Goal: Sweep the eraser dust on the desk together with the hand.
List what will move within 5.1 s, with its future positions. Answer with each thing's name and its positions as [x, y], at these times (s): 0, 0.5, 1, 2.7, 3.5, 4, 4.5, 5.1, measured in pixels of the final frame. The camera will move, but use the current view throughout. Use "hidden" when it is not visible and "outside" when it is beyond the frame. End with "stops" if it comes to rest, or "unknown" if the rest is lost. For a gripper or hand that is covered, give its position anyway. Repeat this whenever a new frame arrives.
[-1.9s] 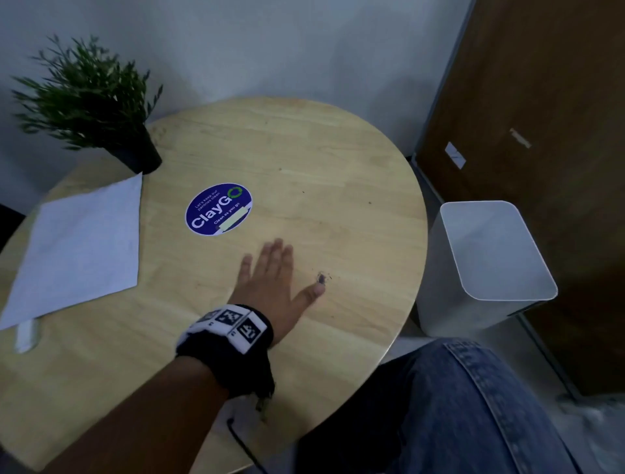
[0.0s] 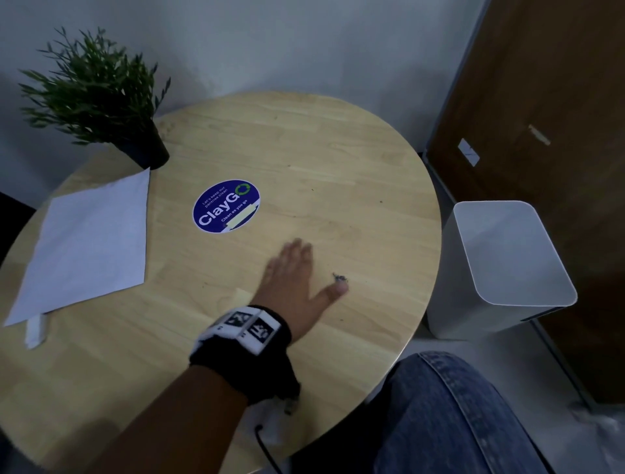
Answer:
dark eraser dust pile: hidden [359, 292] [359, 292] [359, 292] [359, 292] [370, 294] [375, 296] [375, 296]

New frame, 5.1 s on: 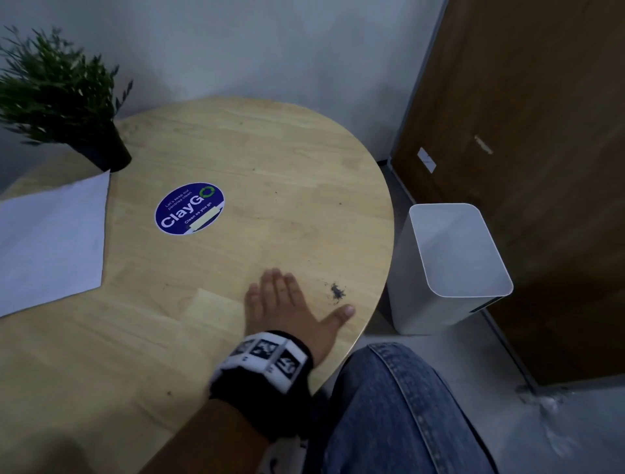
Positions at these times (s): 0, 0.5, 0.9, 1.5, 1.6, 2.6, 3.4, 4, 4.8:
white plastic trash bin: [447, 266] [447, 266] [447, 266] [448, 269] [451, 276] [418, 341] [413, 333] stops

